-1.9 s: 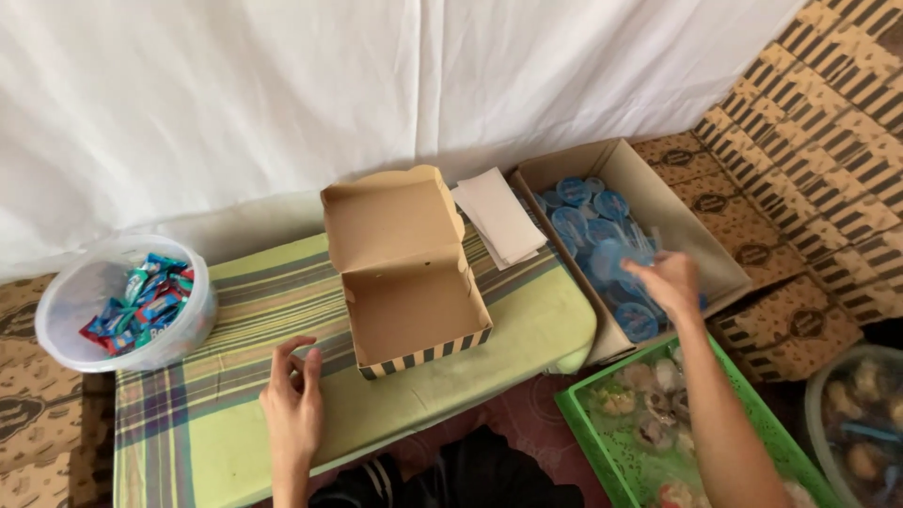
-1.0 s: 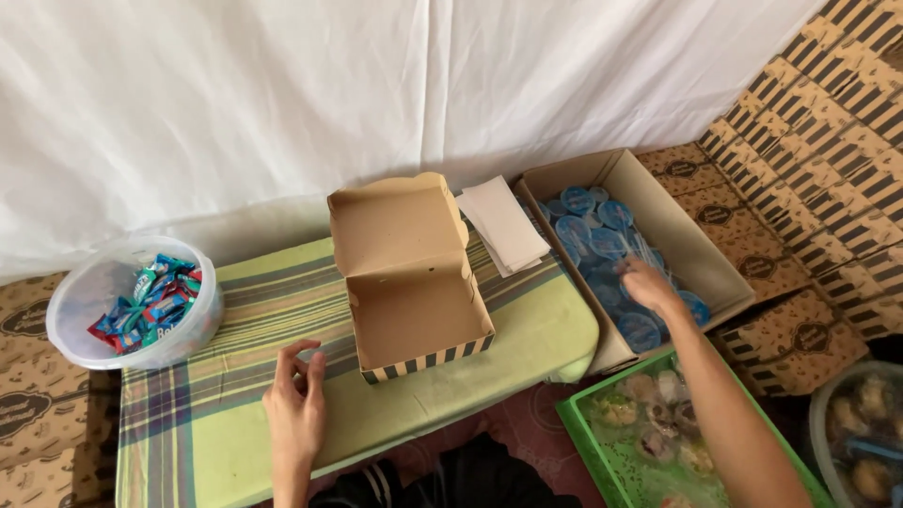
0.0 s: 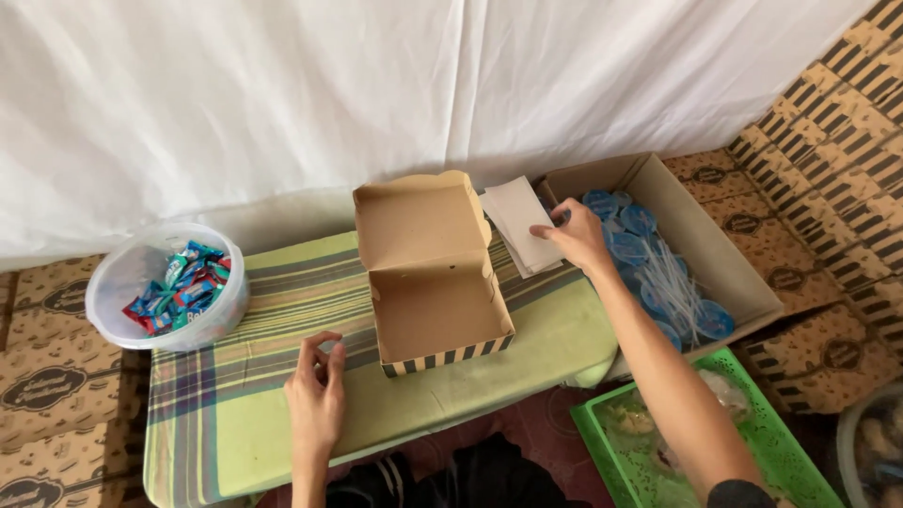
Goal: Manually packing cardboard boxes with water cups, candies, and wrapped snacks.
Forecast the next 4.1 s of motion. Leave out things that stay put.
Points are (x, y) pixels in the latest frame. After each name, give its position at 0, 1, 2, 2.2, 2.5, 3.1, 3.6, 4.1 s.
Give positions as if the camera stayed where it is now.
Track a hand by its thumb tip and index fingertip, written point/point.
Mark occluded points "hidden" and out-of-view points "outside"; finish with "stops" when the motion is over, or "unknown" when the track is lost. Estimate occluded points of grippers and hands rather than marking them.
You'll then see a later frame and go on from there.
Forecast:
white paper liner sheet: (525, 223) (547, 218) (427, 256) (419, 295) (430, 299) (429, 299) (426, 303) (415, 298)
left hand: (339, 350)/(337, 338) (337, 331)/(340, 320) (420, 304)/(406, 287) (389, 316)/(366, 294) (390, 324)/(386, 312) (468, 351)/(427, 339) (371, 309)/(368, 287) (361, 305)/(356, 269)
right hand: (534, 232)/(555, 220) (560, 240)/(556, 213) (455, 246)/(452, 249) (442, 251)/(421, 246) (442, 254)/(426, 252) (445, 266)/(441, 266) (435, 270)/(423, 254) (405, 321)/(400, 291)

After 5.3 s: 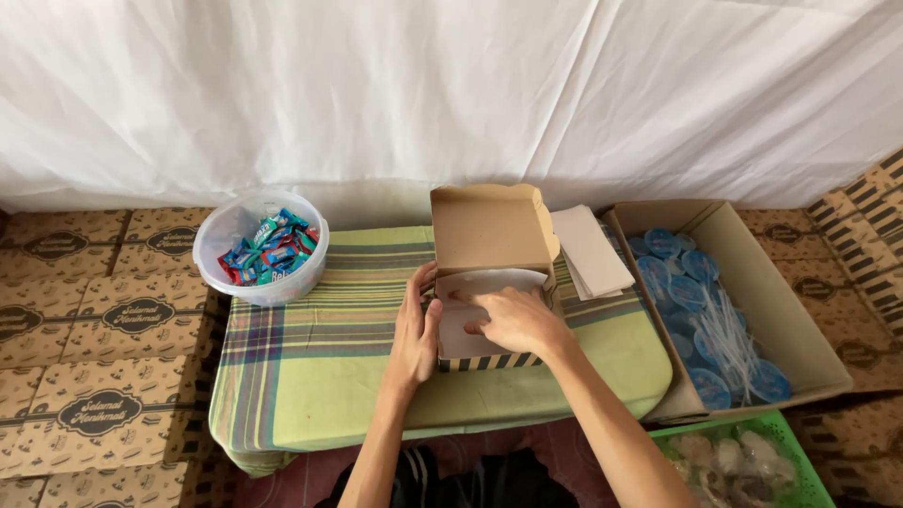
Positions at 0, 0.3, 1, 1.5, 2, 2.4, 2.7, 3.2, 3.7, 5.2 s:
white paper liner sheet: (477, 303) (474, 306) (470, 312) (454, 321) stops
water cup with blue lid: hidden hidden hidden hidden hidden hidden hidden (688, 329) (784, 295) (455, 312)
open striped cardboard snack box: (494, 272) (495, 273) (490, 274) (486, 276) (487, 275) (486, 272) (492, 276) (488, 276) (491, 276) (441, 277)
left hand: (435, 298)/(437, 261) (435, 296)/(437, 261) (433, 297)/(432, 261) (439, 301)/(429, 266) (439, 300)/(431, 265) (441, 299)/(432, 265) (446, 299)/(435, 265) (442, 301)/(432, 267) (446, 301)/(434, 266) (381, 307)/(381, 270)
right hand: (475, 324)/(466, 305) (478, 319)/(473, 302) (476, 325)/(465, 306) (687, 314)/(687, 303) (654, 361)/(651, 361) (672, 374)/(660, 354) (689, 351)/(689, 331) (715, 344)/(720, 325) (754, 311)/(771, 257) (418, 315)/(448, 280)

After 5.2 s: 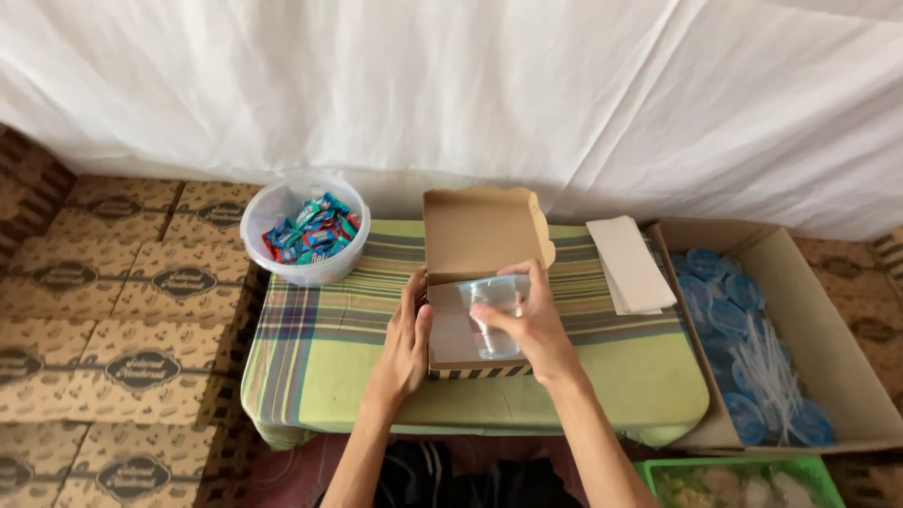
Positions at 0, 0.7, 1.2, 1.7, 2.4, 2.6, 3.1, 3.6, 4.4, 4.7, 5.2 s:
water cup with blue lid: (495, 315) (456, 325) (460, 333) stops
clear plastic straw: hidden hidden hidden hidden hidden hidden (814, 345) (816, 356) (763, 328) (648, 279) (477, 275)
left hand: (426, 301)/(427, 264) (433, 301)/(449, 290) (435, 295)/(443, 293) (414, 309)/(427, 294) (424, 311)/(438, 303) (427, 310)/(440, 301) (433, 312)/(443, 301) (431, 310)/(444, 301) (435, 314)/(448, 301) (432, 307)/(447, 303) (432, 308)/(450, 291)
right hand: (461, 314)/(493, 282) (432, 316)/(474, 296) (537, 269)/(550, 320) (681, 314)/(681, 305) (783, 401)/(790, 404) (778, 396)/(789, 405) (810, 383)/(799, 375) (832, 375)/(816, 374) (791, 360)/(781, 341) (675, 296)/(663, 286) (513, 280)/(482, 266)

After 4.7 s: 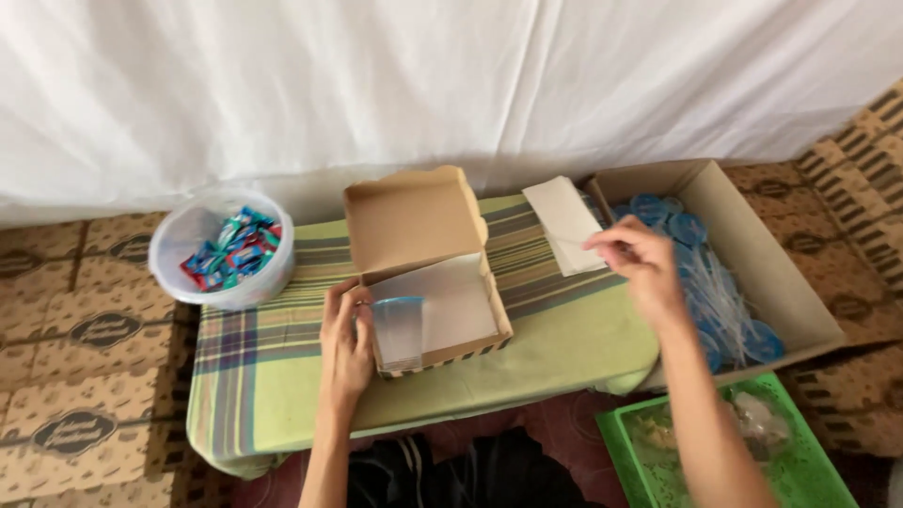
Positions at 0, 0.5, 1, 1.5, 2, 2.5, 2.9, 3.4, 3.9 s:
clear plastic straw: (571, 241) (404, 268) (390, 278) hidden hidden hidden hidden hidden hidden
left hand: (360, 309)/(376, 302) (359, 311)/(375, 289) (357, 304)/(356, 274) (362, 304)/(358, 268) (357, 306)/(373, 279) (357, 310)/(371, 277) (358, 309)/(373, 280) (360, 309)/(371, 276) (358, 303)/(373, 285)
right hand: (597, 254)/(586, 246) (440, 266)/(408, 258) (425, 270)/(386, 262) (393, 275)/(358, 226) (396, 261)/(376, 238) (395, 297)/(410, 300) (371, 300)/(388, 290) (368, 307)/(385, 291) (458, 292)/(448, 309)

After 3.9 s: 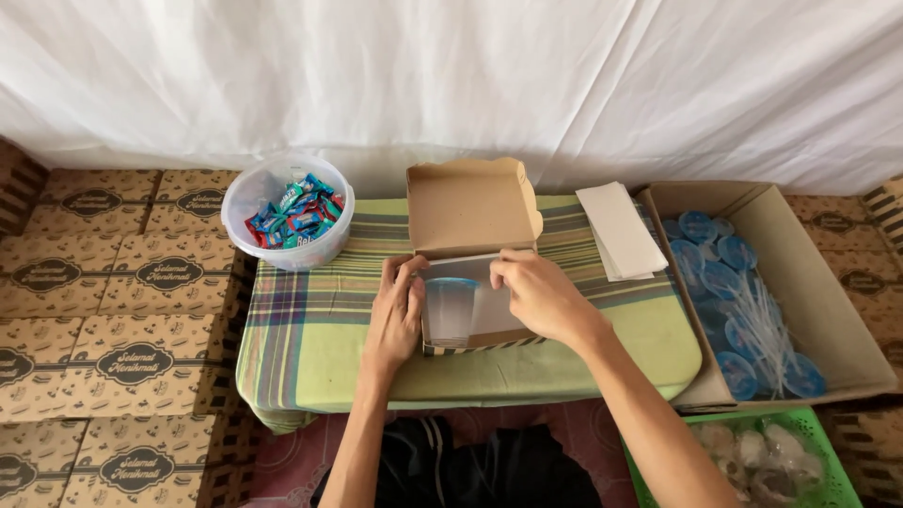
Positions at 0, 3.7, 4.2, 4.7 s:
wrapped pale yellow cake: hidden outside (819, 502) (871, 484)
open striped cardboard snack box: (474, 254) hidden hidden (452, 251)
right hand: (515, 280)/(503, 295) outside (843, 502)/(845, 481) outside

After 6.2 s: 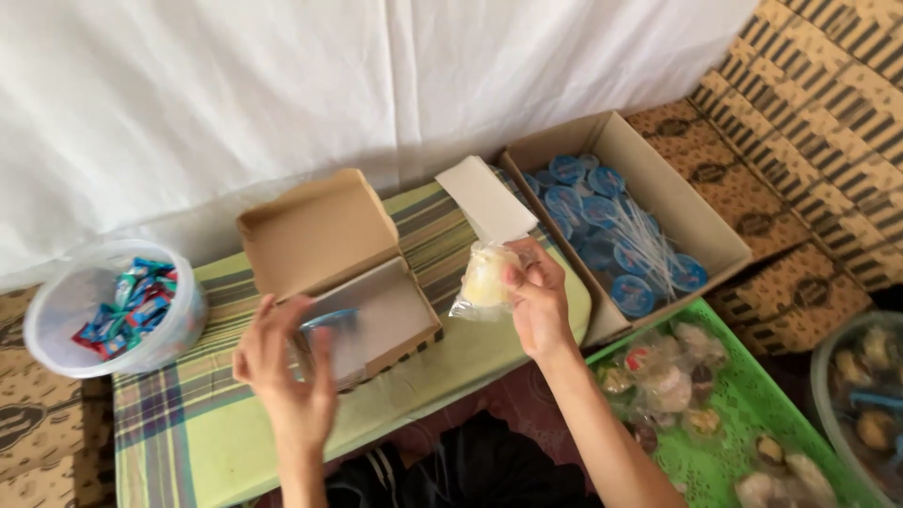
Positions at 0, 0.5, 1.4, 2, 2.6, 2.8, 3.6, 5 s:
wrapped pale yellow cake: (487, 279) (390, 300) (391, 313) (387, 312) (397, 294) (394, 296) (382, 297) (378, 323)
left hand: (331, 327)/(316, 303) (370, 301)/(365, 295) (384, 301)/(379, 299) (331, 319)/(331, 322) (364, 338)/(326, 289) (366, 339)/(326, 294) (355, 332)/(346, 294) (351, 351)/(345, 316)
right hand: (505, 273)/(507, 253) (400, 300)/(386, 265) (395, 311)/(378, 296) (416, 273)/(433, 284) (430, 253)/(436, 260) (428, 254)/(433, 259) (419, 321)/(390, 268) (398, 331)/(375, 292)

